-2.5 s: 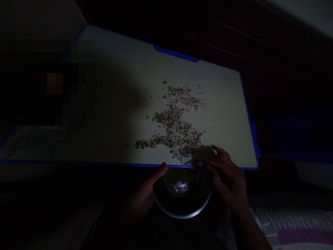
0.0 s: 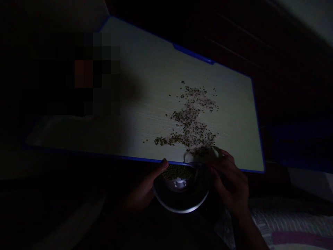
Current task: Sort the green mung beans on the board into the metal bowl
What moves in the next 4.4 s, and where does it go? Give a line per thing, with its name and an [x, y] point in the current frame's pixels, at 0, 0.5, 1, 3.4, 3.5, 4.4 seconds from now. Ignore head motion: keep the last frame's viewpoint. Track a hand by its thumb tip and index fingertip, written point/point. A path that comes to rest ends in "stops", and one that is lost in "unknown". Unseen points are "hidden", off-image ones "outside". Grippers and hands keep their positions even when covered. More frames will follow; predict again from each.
clear plastic protractor: [195, 159] [189, 158] [158, 139] [137, 129] [137, 132] [148, 130]
metal bowl: [181, 186] [171, 185] [159, 183] [154, 182] [154, 182] hidden
scattered mung beans: [193, 122] [193, 122] [193, 122] [192, 114] stops
right hand: [210, 171]/[206, 166] [204, 171]/[199, 166] [177, 149]/[169, 144] [149, 126]/[143, 126] [149, 129]/[143, 129] [165, 131]/[159, 129]

